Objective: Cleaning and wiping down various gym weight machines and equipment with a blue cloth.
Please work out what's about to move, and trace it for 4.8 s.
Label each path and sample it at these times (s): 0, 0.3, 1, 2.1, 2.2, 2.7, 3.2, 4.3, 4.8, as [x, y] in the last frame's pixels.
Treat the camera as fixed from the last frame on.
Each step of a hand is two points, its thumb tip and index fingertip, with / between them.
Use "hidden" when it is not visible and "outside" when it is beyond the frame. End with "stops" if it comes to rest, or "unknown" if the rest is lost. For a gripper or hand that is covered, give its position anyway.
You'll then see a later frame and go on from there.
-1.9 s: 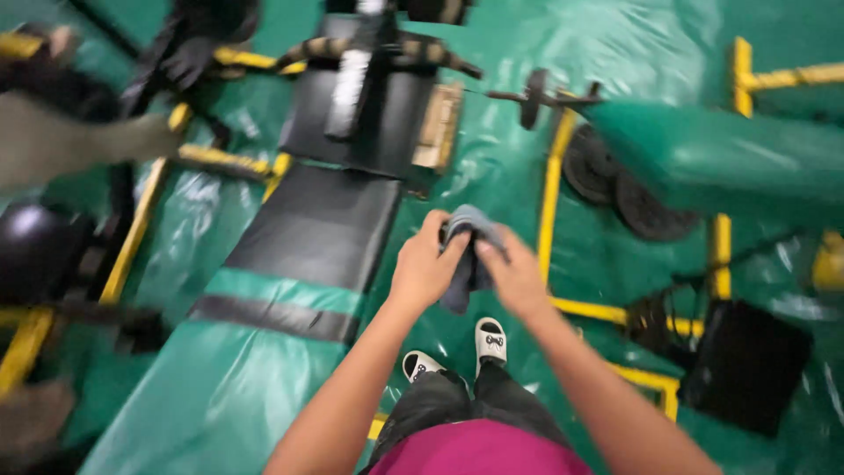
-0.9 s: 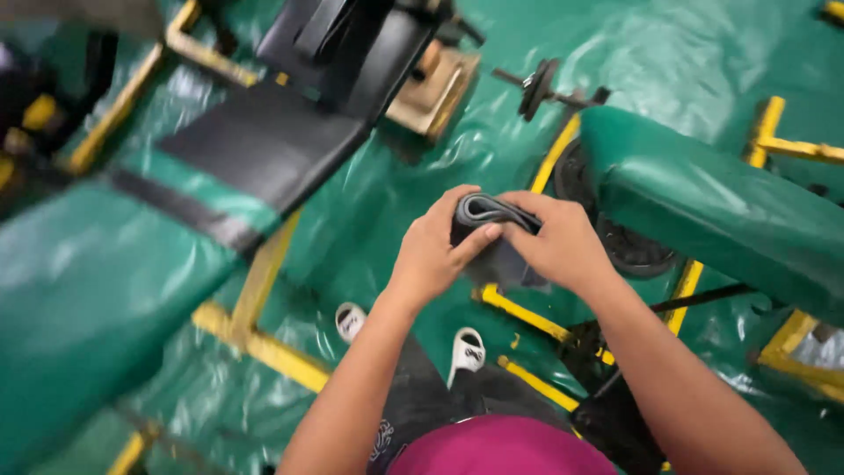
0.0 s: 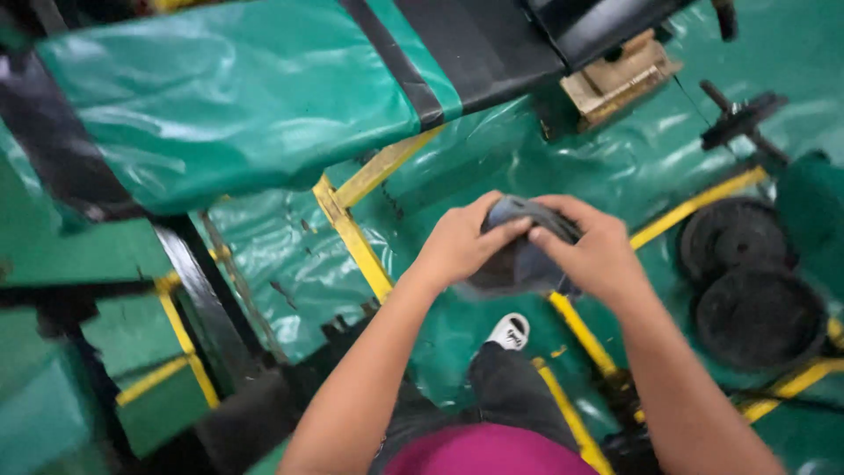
blue cloth: [525, 245] [534, 275] outside [346, 366] [348, 390] [248, 383] [316, 414] [229, 285] [222, 300]
left hand: [523, 228]/[510, 209] [535, 249]/[531, 222] outside/[471, 456] outside outside [156, 439]/[192, 401] [211, 429]/[246, 394] [111, 263]/[131, 253] [118, 257]/[134, 257]
right hand: [536, 234]/[536, 203] [529, 289]/[558, 253] outside/[564, 462] [343, 427]/[367, 428] [326, 431]/[336, 420] [276, 386]/[305, 358] [317, 407]/[333, 406] [227, 288]/[244, 278] [215, 295]/[225, 290]

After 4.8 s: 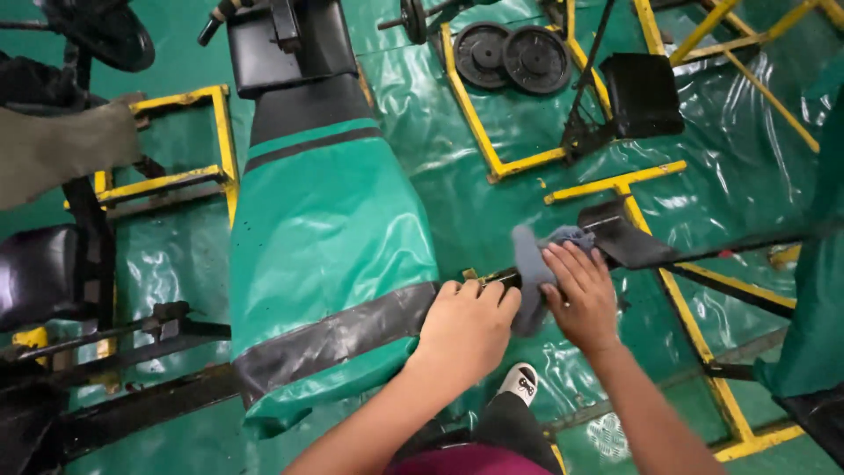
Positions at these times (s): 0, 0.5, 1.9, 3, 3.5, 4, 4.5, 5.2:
blue cloth: [542, 267] [581, 275] [738, 251] [584, 312] [424, 384] [144, 451] [164, 394] [168, 427]
left hand: [503, 322]/[507, 302] [508, 321]/[510, 291] [714, 283]/[731, 270] [583, 365]/[573, 345] [407, 413]/[399, 392] outside/[166, 472] [147, 459]/[127, 423] outside
right hand: [531, 286]/[537, 255] [591, 306]/[592, 284] [671, 276]/[699, 258] [628, 342]/[614, 323] [442, 388]/[413, 376] outside outside/[178, 422] [139, 450]/[127, 369]

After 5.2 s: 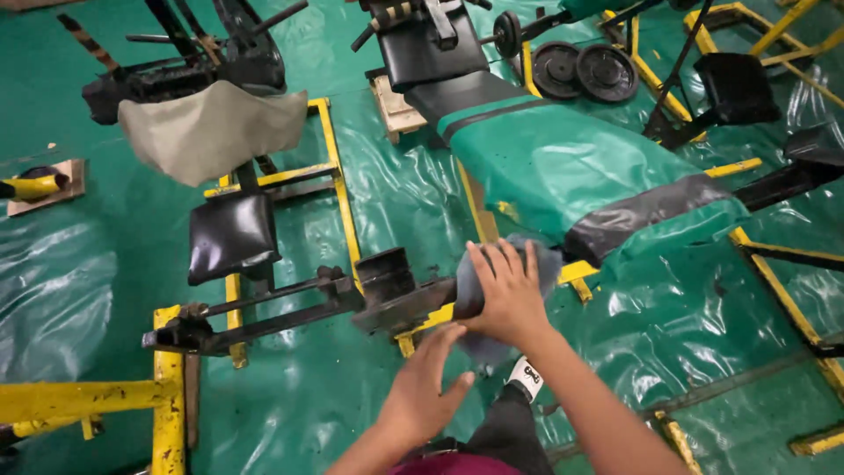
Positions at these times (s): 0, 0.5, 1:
blue cloth: [498, 293] [509, 270] [499, 278]
left hand: [467, 377]/[457, 328] [507, 357]/[507, 326] [501, 335]/[490, 302]
right hand: [456, 322]/[474, 241] [490, 298]/[479, 244] [499, 305]/[473, 256]

